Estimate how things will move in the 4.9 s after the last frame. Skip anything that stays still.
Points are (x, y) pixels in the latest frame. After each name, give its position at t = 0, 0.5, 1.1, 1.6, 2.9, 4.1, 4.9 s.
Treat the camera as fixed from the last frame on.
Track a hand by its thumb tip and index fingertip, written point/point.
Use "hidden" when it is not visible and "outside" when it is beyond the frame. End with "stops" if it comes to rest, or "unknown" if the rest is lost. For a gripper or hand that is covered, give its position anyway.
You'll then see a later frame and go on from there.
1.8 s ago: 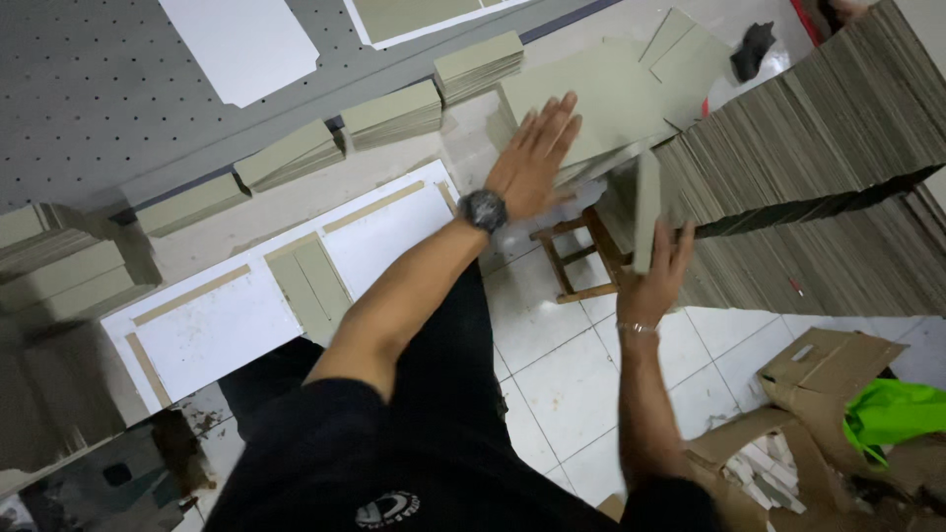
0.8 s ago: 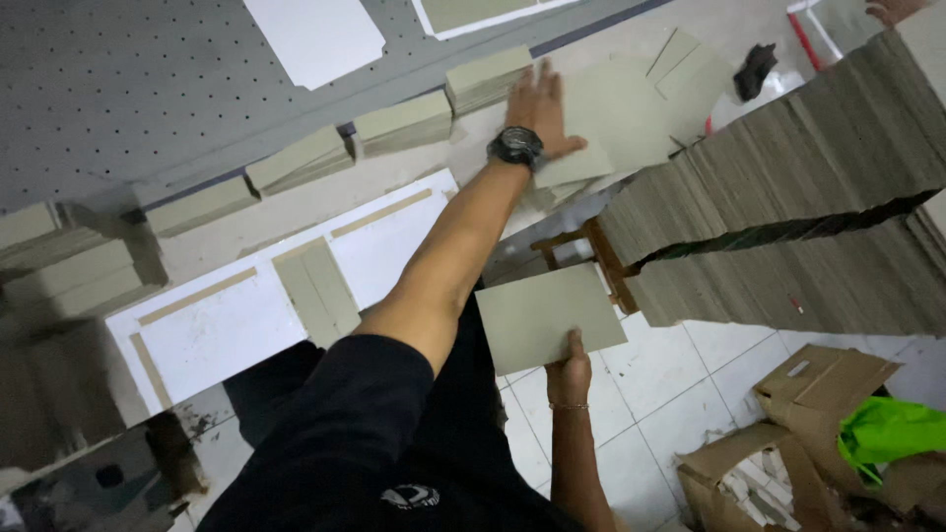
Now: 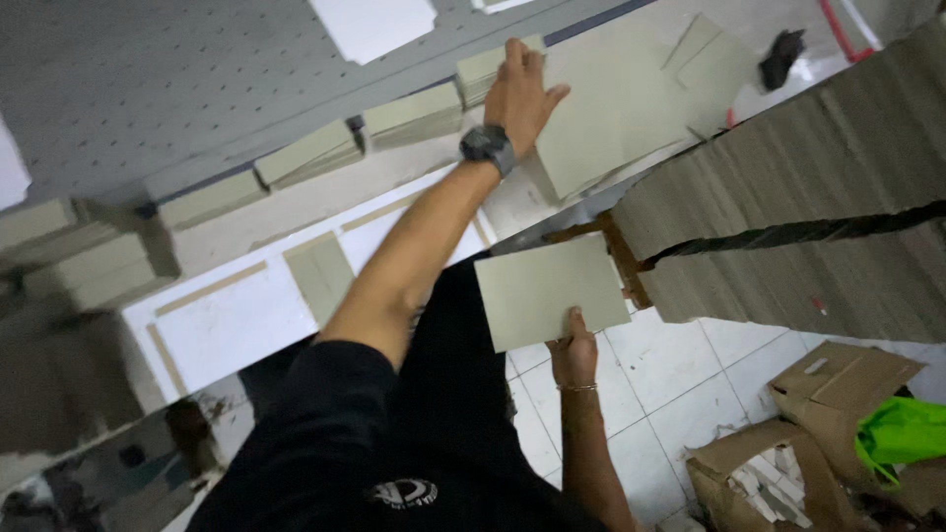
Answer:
large grey cardboard panel: (551, 290) (440, 262) (413, 242) (398, 248) (396, 245) (381, 257) (381, 257)
large grey cardboard panel: (594, 115) (263, 194) (234, 337) (257, 327) (214, 332) (207, 339) (207, 339)
red cover sheet with white back: hidden hidden hidden hidden hidden (176, 36) outside
left hand: (567, 85)/(539, 66) (259, 277)/(242, 243) (282, 354)/(266, 353) (301, 342)/(300, 347) (265, 325)/(256, 332) (265, 309)/(248, 289) (273, 309)/(257, 290)
right hand: (575, 307)/(562, 303) (458, 279)/(463, 280) (425, 251)/(431, 266) (428, 273)/(430, 297) (353, 272)/(355, 248) (175, 135)/(154, 84) (309, 51)/(281, 1)

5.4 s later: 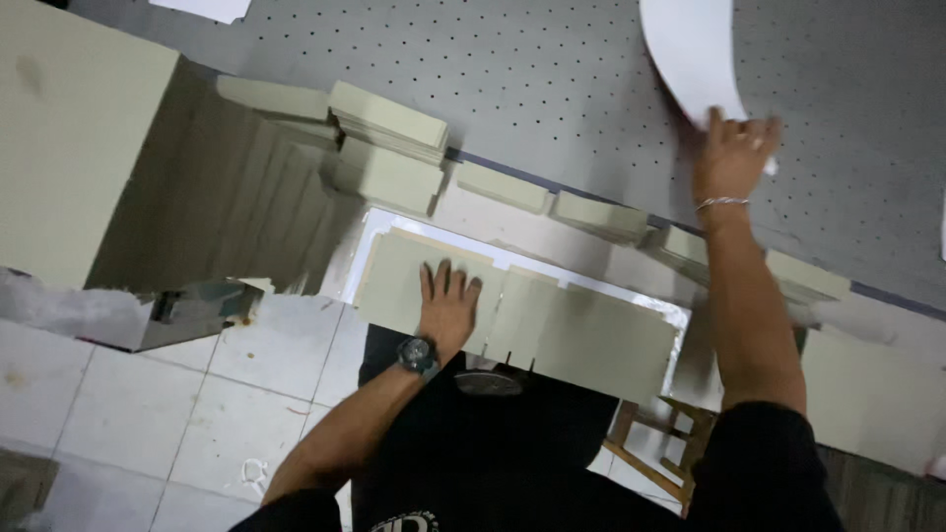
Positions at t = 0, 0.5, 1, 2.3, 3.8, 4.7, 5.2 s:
red cover sheet with white back: (695, 52) (646, 212) (759, 298) (521, 334) (505, 320) (519, 316) (519, 316)
left hand: (467, 300)/(475, 281) (619, 203)/(661, 153) (530, 173)/(553, 154) (387, 250)/(366, 244) (365, 241)/(349, 238) (449, 276)/(438, 237) (451, 273)/(440, 233)
right hand: (726, 148)/(718, 104) (747, 269)/(753, 273) outside (703, 358)/(697, 352) (662, 326)/(667, 325) (441, 301)/(470, 267) (618, 331)/(659, 316)

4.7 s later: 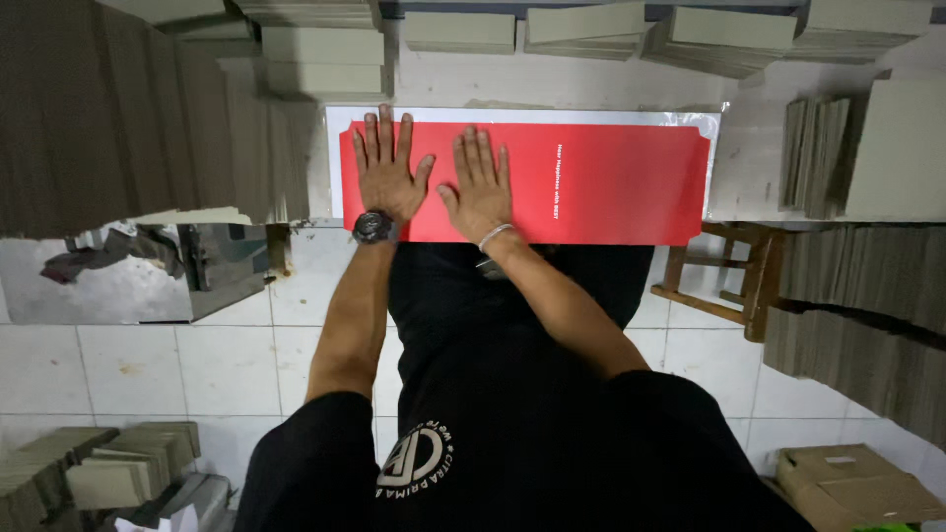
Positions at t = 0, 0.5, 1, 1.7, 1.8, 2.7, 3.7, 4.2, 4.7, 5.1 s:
large grey cardboard panel: hidden hidden hidden hidden hidden hidden (759, 23) outside outside outside
red cover sheet with white back: (522, 182) (522, 182) (522, 182) (522, 182) (522, 182) (521, 180) (584, 5) outside outside outside
narrow grey cardboard strip: hidden hidden hidden hidden hidden hidden (609, 9) outside outside outside
narrow grey cardboard strip: hidden hidden hidden hidden hidden hidden hidden hidden (440, 34) (462, 25)
narrow grey cardboard strip: hidden hidden hidden hidden hidden hidden hidden hidden (569, 36) (552, 17)
left hand: (434, 155)/(408, 114) (436, 152)/(411, 110) (437, 154)/(411, 111) (437, 151)/(409, 108) (438, 152)/(410, 108) (416, 238)/(415, 197) unknown
right hand: (436, 186)/(455, 139) (639, 161)/(687, 129) (483, 164)/(514, 124) (482, 176)/(510, 130) (481, 183)/(507, 138) (633, 233)/(646, 194) outside/(928, 3) outside outside (572, 29)/outside

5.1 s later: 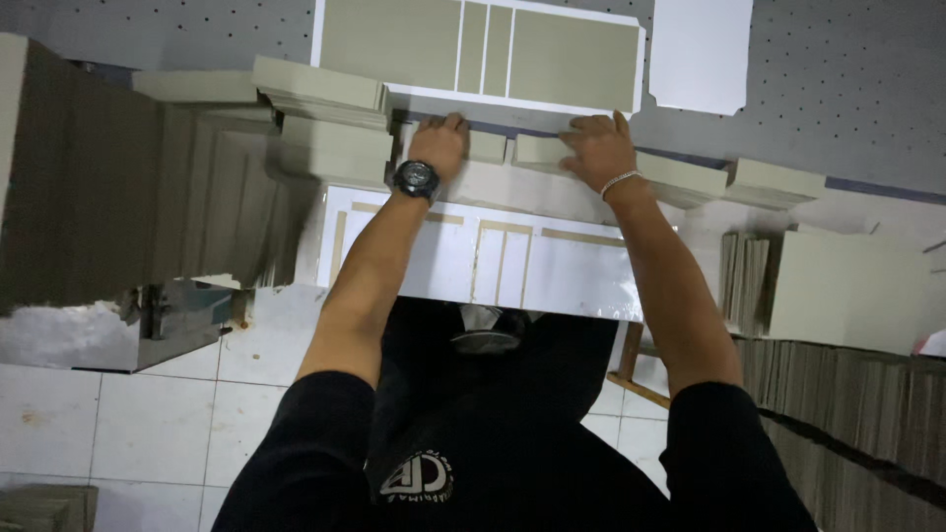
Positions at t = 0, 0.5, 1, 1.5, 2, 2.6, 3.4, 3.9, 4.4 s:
narrow grey cardboard strip: (473, 145) (490, 175) (504, 276) (503, 277) (505, 261) (505, 263) (505, 262) stops
narrow grey cardboard strip: (550, 151) (562, 179) (531, 270) (529, 269) (530, 259) stops
left hand: (462, 148)/(464, 129) (488, 205)/(468, 172) (512, 300)/(501, 273) (494, 334)/(506, 278) (494, 318)/(508, 262) (495, 322)/(510, 263) (495, 325)/(511, 265) (545, 283)/(548, 250) (778, 323)/(841, 291)
right hand: (565, 161)/(562, 136) (561, 205)/(579, 175) (523, 287)/(531, 266) (518, 289)/(521, 261) (525, 273)/(523, 248) (521, 306)/(516, 275) (514, 315)/(510, 283) (548, 324)/(559, 281) (868, 369)/(917, 344)

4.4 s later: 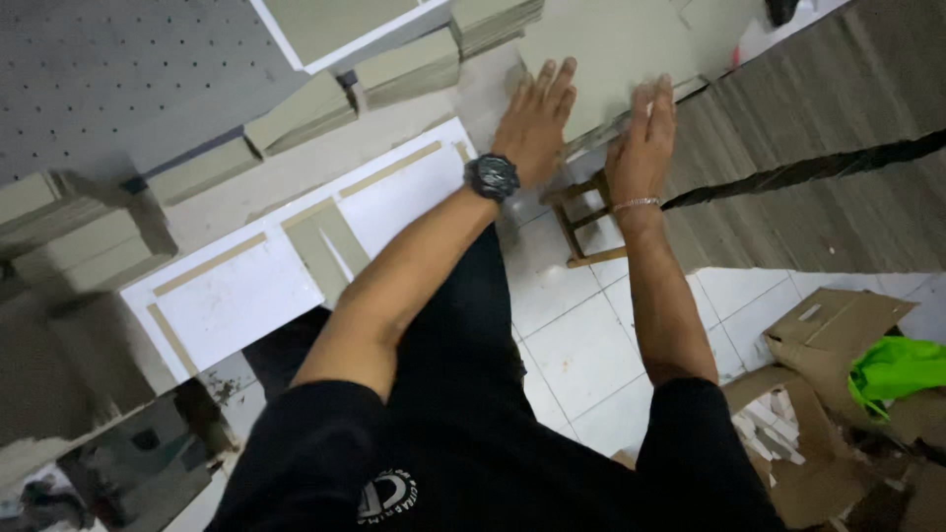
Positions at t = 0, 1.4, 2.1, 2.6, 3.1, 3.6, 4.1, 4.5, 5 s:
large grey cardboard panel: (609, 62) (620, 247) (424, 208) (412, 206) (399, 211) (406, 207) (405, 207) (406, 206) (415, 203)
large grey cardboard panel: hidden (543, 70) (218, 312) (236, 312) (243, 302) stops
left hand: (559, 145)/(575, 83) (528, 102)/(561, 80) (223, 361)/(240, 330) (246, 354)/(260, 327) (252, 346)/(266, 318) (257, 346)/(261, 317) (286, 301)/(251, 270) (294, 291)/(254, 262) (287, 295)/(251, 263)
right hand: (639, 131)/(641, 85) (616, 279)/(617, 284) (444, 234)/(449, 251) (428, 228)/(433, 240) (394, 277)/(417, 281) (368, 287)/(341, 251) (364, 289)/(339, 254) (361, 296)/(340, 252) (393, 226)/(406, 186)

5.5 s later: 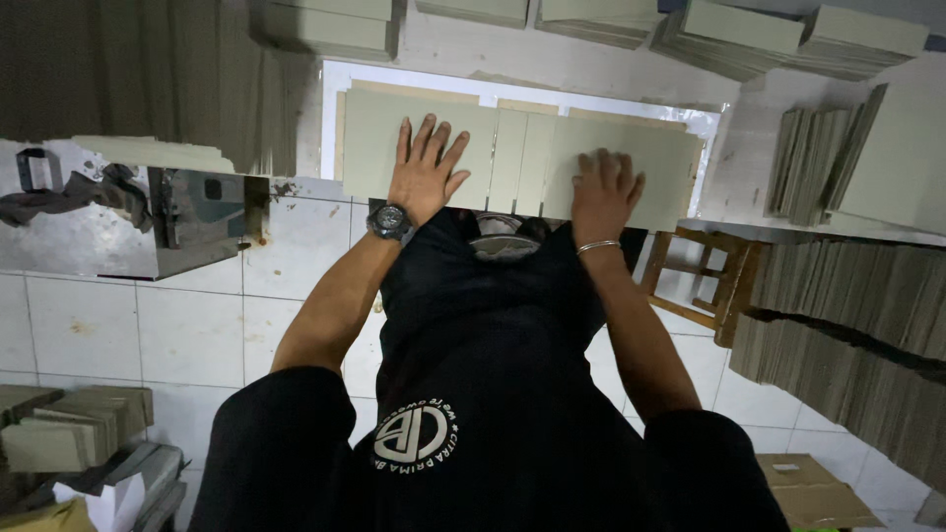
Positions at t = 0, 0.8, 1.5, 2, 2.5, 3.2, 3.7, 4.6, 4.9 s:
left hand: (474, 172)/(471, 133) (448, 150)/(430, 112) (452, 142)/(437, 101) (453, 145)/(453, 113) (454, 145)/(458, 118) (455, 143)/(458, 117) (452, 144)/(459, 117) (513, 160)/(514, 121) (513, 161)/(513, 120)
right hand: (577, 175)/(585, 153) (600, 186)/(615, 161) (574, 171)/(596, 141) (575, 171)/(594, 145) (573, 171)/(588, 149) (574, 169)/(590, 148) (578, 172)/(591, 151) (521, 170)/(534, 139) (521, 165)/(533, 136)

